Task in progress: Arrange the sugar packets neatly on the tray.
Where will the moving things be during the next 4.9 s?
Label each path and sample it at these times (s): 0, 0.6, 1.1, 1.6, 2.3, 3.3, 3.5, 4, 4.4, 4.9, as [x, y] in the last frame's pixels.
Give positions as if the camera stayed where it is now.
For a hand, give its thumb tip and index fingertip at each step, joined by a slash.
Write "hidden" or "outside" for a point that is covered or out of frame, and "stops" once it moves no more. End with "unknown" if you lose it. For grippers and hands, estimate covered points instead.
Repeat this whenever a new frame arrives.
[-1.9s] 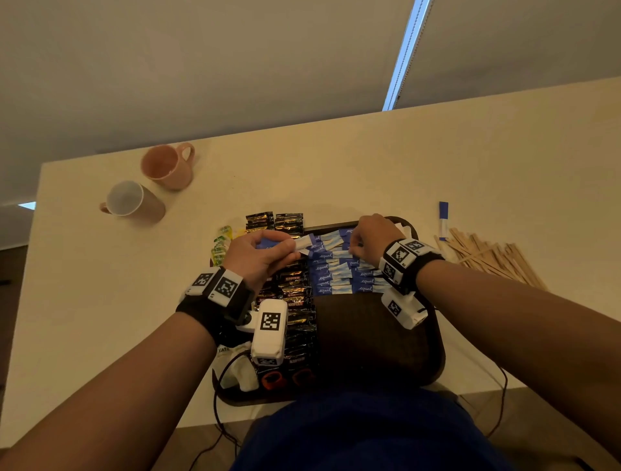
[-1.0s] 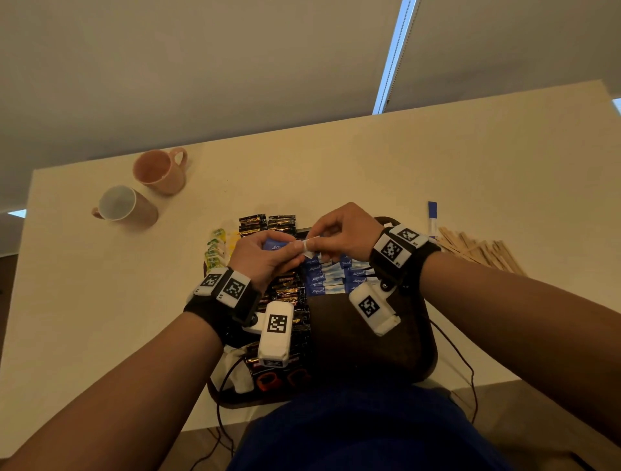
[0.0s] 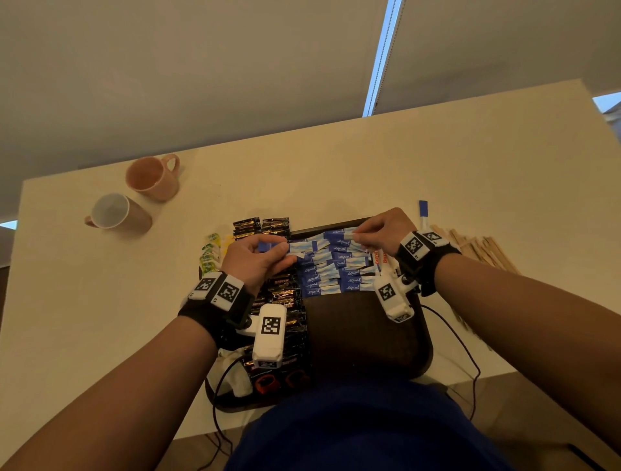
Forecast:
blue and white sugar packet: [288, 247] [289, 245] [289, 246] [301, 242] [311, 239] hidden hidden hidden hidden hidden
blue and white sugar packet: hidden hidden hidden [286, 250] [277, 253] [302, 252] [306, 252] [315, 254] stops
blue and white sugar packet: [424, 216] [424, 216] [424, 216] [424, 216] [424, 216] [424, 216] [424, 216] [424, 216] [423, 206] [401, 184]
left hand: [286, 247]/[286, 244] [286, 246]/[286, 242] [287, 245]/[286, 241] [285, 247]/[287, 240] [272, 255]/[272, 247] [293, 262]/[287, 247] [287, 257]/[285, 249] [279, 246]/[284, 244] [282, 247]/[288, 246] [294, 234]/[302, 233]
right hand: [353, 236]/[354, 233] [366, 250]/[364, 246] [362, 232]/[357, 232] [311, 238]/[313, 239] [311, 221]/[314, 225] [316, 251]/[310, 244] [321, 248]/[318, 244] [332, 254]/[331, 253] [415, 211]/[432, 207] [400, 191]/[407, 194]

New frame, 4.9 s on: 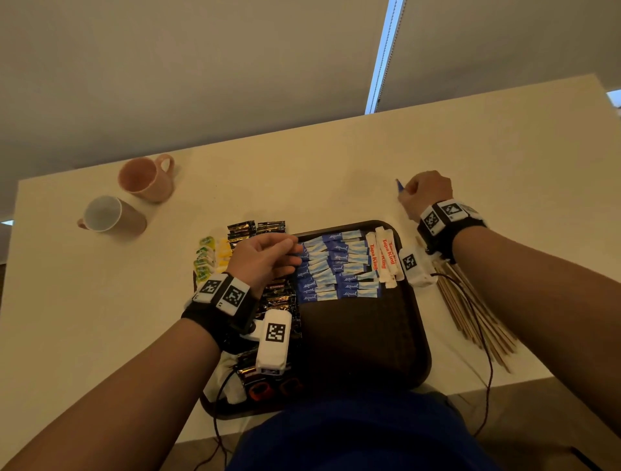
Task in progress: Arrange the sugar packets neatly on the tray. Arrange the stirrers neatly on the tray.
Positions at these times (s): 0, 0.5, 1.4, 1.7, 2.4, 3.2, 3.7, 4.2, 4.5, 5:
blue and white sugar packet: [401, 187] [307, 267] [350, 261] [350, 261] hidden hidden hidden hidden hidden hidden
bundle of wooden stirrers: [477, 309] [477, 309] [477, 309] [477, 309] [477, 309] outside outside outside outside outside
left hand: [288, 241]/[296, 240] [301, 263]/[301, 259] [280, 264]/[286, 266] [281, 267]/[287, 268] [318, 262]/[323, 264] [433, 285]/[439, 288] [444, 283]/[450, 284] [443, 277]/[448, 278] [444, 271]/[446, 273] [449, 261]/[454, 263]
right hand: [400, 194]/[407, 198] [310, 267]/[311, 268] [360, 259]/[361, 257] [365, 256]/[369, 254] [410, 292]/[409, 296] [489, 291]/[512, 270] [503, 279]/[516, 270] [511, 268]/[525, 253] [519, 257]/[534, 241] [534, 239]/[546, 230]

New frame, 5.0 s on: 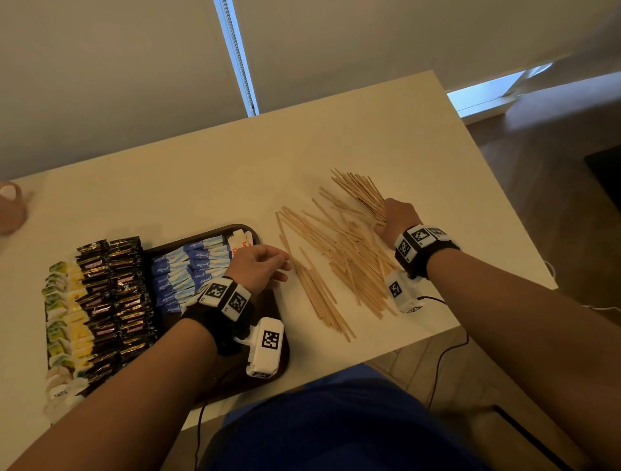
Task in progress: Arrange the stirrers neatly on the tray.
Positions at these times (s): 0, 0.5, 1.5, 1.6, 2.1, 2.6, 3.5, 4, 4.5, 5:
bundle of wooden stirrers: [369, 198] [364, 180] [296, 178] [295, 178] [284, 181] [285, 173] [299, 185] [297, 189] [300, 196] [305, 204]
single wooden stirrer: hidden hidden hidden hidden hidden hidden [297, 203] [298, 209] [304, 216] [309, 219]
left hand: [282, 255]/[288, 257] [285, 245]/[292, 247] [309, 174]/[308, 172] [311, 171]/[309, 169] [311, 163]/[304, 166] [311, 148]/[307, 161] [325, 183]/[319, 186] [322, 190]/[321, 187] [321, 208]/[320, 192] [321, 216]/[316, 196]
right hand: [374, 224]/[386, 214] [366, 207]/[371, 202] [307, 216]/[307, 215] [303, 213]/[304, 215] [283, 212]/[292, 221] [282, 217]/[292, 225] [286, 218]/[295, 212] [291, 223]/[295, 204] [294, 224]/[296, 219] [296, 226]/[300, 226]

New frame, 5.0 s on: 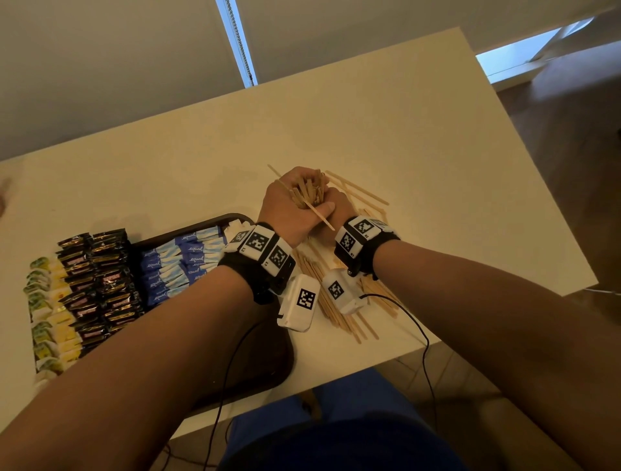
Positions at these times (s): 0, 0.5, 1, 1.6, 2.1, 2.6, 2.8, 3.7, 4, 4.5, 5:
bundle of wooden stirrers: [310, 192] [310, 177] [278, 201] [178, 349] [188, 362] [195, 372] [197, 380] [198, 376] [198, 376] [225, 363] [229, 364]
single wooden stirrer: [314, 209] [317, 193] [186, 177] hidden hidden hidden [98, 296] [138, 316] [211, 337] hidden hidden
left hand: [329, 205]/[323, 181] [325, 185]/[322, 167] [194, 150]/[203, 157] [60, 240]/[109, 268] [72, 255]/[112, 288] [95, 261]/[127, 292] [117, 279]/[141, 303] [132, 314]/[128, 318] [142, 314]/[140, 315] [213, 384]/[210, 327] [214, 362]/[200, 345]
right hand: [299, 216]/[305, 215] [295, 198]/[298, 199] [267, 226]/[287, 208] [200, 363]/[204, 323] [223, 348]/[221, 334] [214, 367]/[211, 315] [209, 360]/[210, 330] [141, 317]/[147, 319] [215, 343]/[222, 330] [267, 364]/[237, 325] [264, 364]/[239, 323]

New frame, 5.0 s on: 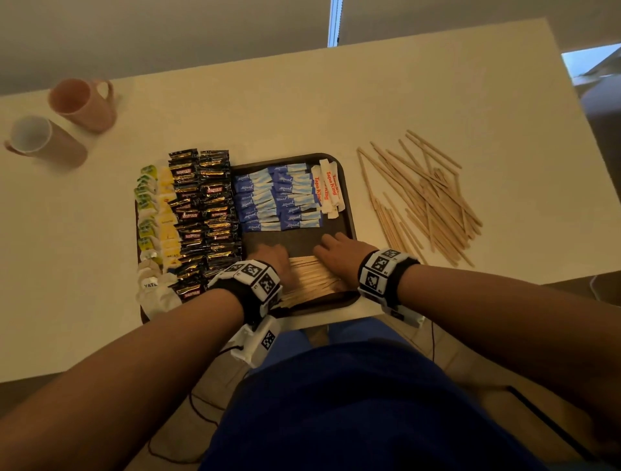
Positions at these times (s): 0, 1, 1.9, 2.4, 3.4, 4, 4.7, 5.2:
bundle of wooden stirrers: [310, 279] [307, 280] [308, 279] [306, 281] [306, 281] [329, 273] stops
left hand: [296, 276]/[280, 263] [283, 266]/[273, 272] [268, 273]/[265, 277] [273, 279]/[267, 287] [265, 262]/[272, 260] [343, 219]/[348, 217] [381, 180]/[367, 152] [386, 182]/[368, 178]
right hand: [337, 286]/[317, 250] [322, 283]/[310, 257] [324, 277]/[313, 256] [320, 281]/[310, 255] [320, 268]/[314, 261] [383, 218]/[404, 195] [401, 244]/[448, 192] [414, 216]/[452, 174]

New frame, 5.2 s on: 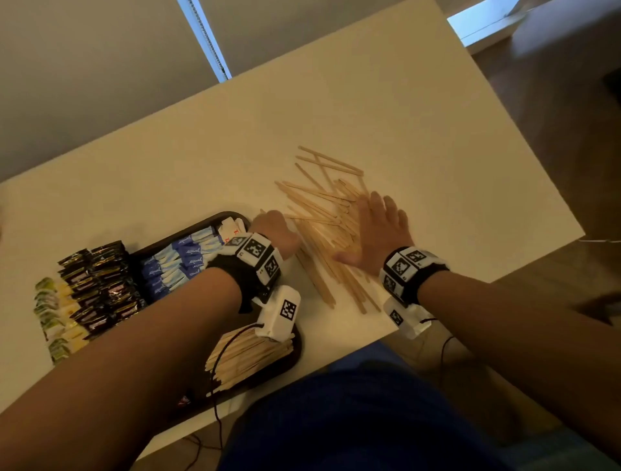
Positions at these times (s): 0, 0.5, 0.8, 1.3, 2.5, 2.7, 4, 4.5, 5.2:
bundle of wooden stirrers: [330, 231] [328, 227] [335, 233] [328, 223] [337, 222] [337, 220] [309, 199] [307, 197] [299, 194]
left hand: [291, 231]/[276, 227] [321, 248]/[319, 249] [309, 226]/[308, 230] [292, 220]/[283, 176] [280, 237]/[284, 184] [290, 215]/[303, 180] [249, 236]/[250, 213] [242, 244]/[247, 220] [248, 245]/[252, 225]
right hand: [333, 255]/[363, 197] [347, 248]/[361, 228] [347, 270]/[370, 230] [355, 271]/[355, 240] [374, 272]/[387, 248] [370, 255]/[375, 235] [312, 231]/[335, 178] [323, 219]/[332, 200] [319, 208]/[322, 188]

